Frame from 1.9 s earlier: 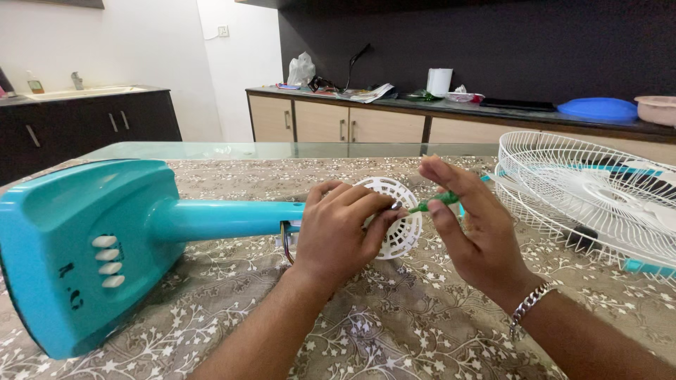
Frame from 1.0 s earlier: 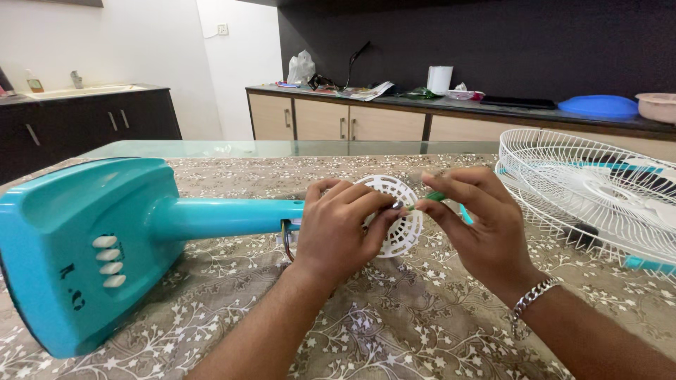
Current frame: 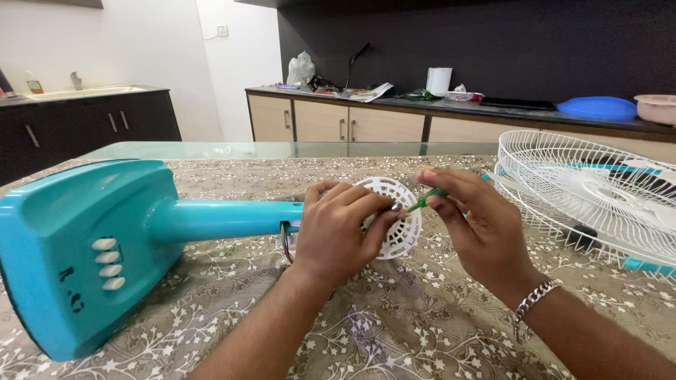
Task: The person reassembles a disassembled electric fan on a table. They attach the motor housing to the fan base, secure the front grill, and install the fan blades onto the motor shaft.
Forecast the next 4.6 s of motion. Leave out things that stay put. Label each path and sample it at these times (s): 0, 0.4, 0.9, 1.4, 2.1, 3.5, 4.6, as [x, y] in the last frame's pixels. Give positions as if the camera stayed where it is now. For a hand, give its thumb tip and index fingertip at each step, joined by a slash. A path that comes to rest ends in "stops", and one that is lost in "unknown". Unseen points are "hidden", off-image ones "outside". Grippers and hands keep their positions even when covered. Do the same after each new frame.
green screwdriver: [426, 199] [428, 199] [431, 205] [426, 205] [432, 196] [438, 192] [413, 161]
right hand: [432, 204]/[426, 178] [441, 200]/[436, 170] [420, 219]/[423, 183] [430, 210]/[422, 181] [424, 208]/[425, 174] [427, 204]/[434, 180] [420, 152]/[416, 147]

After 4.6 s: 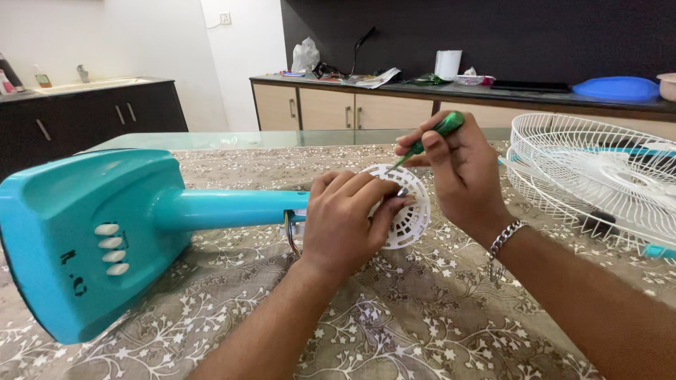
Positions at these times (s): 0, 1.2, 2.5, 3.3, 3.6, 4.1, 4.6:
green screwdriver: [420, 146] [414, 157] [398, 160] stops
right hand: [428, 136]/[424, 131] [414, 156]/[417, 149] [394, 165]/[388, 137] [396, 162]/[390, 132] [403, 163]/[396, 132] [395, 160]/[391, 130] [400, 157]/[393, 125]

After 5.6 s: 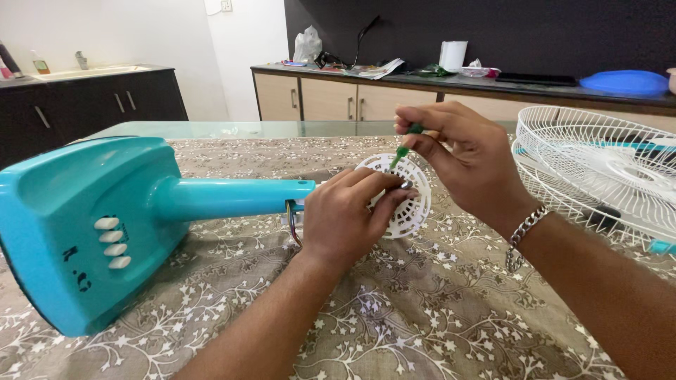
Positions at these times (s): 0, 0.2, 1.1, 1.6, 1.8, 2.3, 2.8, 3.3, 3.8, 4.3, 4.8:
green screwdriver: [404, 149] [404, 146] [396, 151] [393, 151] [396, 144] [401, 145] [397, 146] [393, 147] [390, 148] stops
right hand: [410, 142]/[401, 110] [401, 154]/[395, 120] [402, 152]/[392, 124] [392, 154]/[384, 119] [407, 141]/[394, 110] [409, 143]/[414, 114] [406, 153]/[400, 120] [394, 159]/[401, 125] [404, 150]/[393, 116] [399, 155]/[394, 126] [393, 154]/[392, 123]

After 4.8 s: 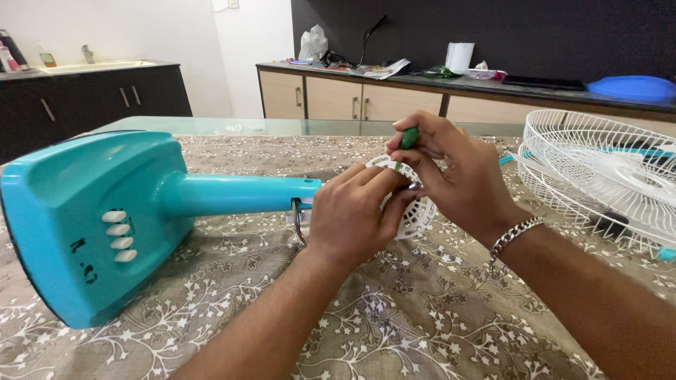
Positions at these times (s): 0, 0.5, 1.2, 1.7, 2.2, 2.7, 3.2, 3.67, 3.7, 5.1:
turquoise fan body with motor: [194, 195] [194, 198] [197, 198] [199, 197] [204, 198] [199, 199] [189, 200] [203, 183] [209, 176] [248, 152]
green screwdriver: [406, 145] [502, 143] hidden hidden hidden [604, 261] stops
left hand: [411, 191]/[400, 188] [421, 206]/[410, 196] [424, 244]/[405, 225] [381, 178]/[345, 183] [390, 192]/[356, 209] [393, 202]/[357, 190] [419, 216]/[371, 182] [396, 258]/[376, 289] [396, 273]/[378, 299] [356, 174]/[377, 181]
right hand: [402, 154]/[402, 122] [474, 123]/[475, 98] [525, 234]/[525, 229] [424, 161]/[417, 205] [417, 177]/[399, 204] [407, 180]/[395, 199] [426, 173]/[402, 200] [437, 167]/[427, 177] [440, 163]/[433, 172] [591, 126]/[631, 121]

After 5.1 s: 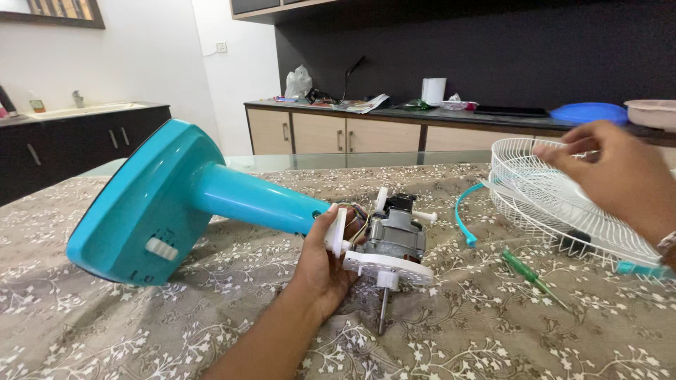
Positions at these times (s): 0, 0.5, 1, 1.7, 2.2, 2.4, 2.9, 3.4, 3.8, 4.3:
turquoise fan body with motor: [232, 195] [230, 196] [228, 195] [222, 196] [218, 194] [217, 194] [209, 194] [224, 191] [212, 196] [213, 195]
white plastic motor cover: hidden hidden [589, 131] [439, 233] [439, 238] [440, 239] [449, 205] [410, 208] [403, 210] [387, 223]
left hand: [333, 209]/[354, 215] [329, 208]/[352, 212] [319, 209]/[343, 213] [305, 210]/[332, 214] [298, 208]/[326, 211] [299, 211]/[326, 215] [293, 206]/[320, 207] [306, 210]/[335, 212] [309, 206]/[342, 214] [306, 200]/[342, 210]

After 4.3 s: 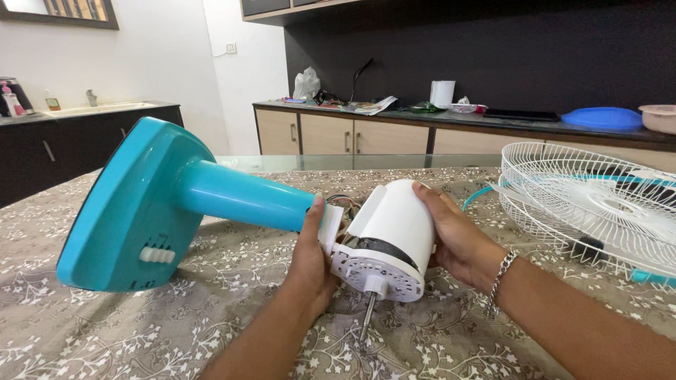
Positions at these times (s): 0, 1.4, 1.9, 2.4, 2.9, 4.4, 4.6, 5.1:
turquoise fan body with motor: [224, 192] [243, 183] [240, 183] [273, 191] [271, 192] [245, 208] stops
white plastic motor cover: [395, 224] [388, 245] [388, 241] [393, 229] [396, 227] hidden hidden hidden
left hand: [315, 199]/[350, 210] [308, 187]/[330, 202] [307, 181]/[332, 199] [320, 221]/[320, 231] [356, 282]/[367, 224] [390, 288]/[395, 165] [397, 281]/[403, 168] [395, 282]/[402, 170]
right hand: [414, 181]/[409, 197] [424, 212]/[411, 185] [424, 209]/[402, 187] [420, 245]/[399, 218] [398, 326]/[377, 223] [399, 283]/[410, 181] [398, 285]/[416, 182] [399, 287]/[413, 194]

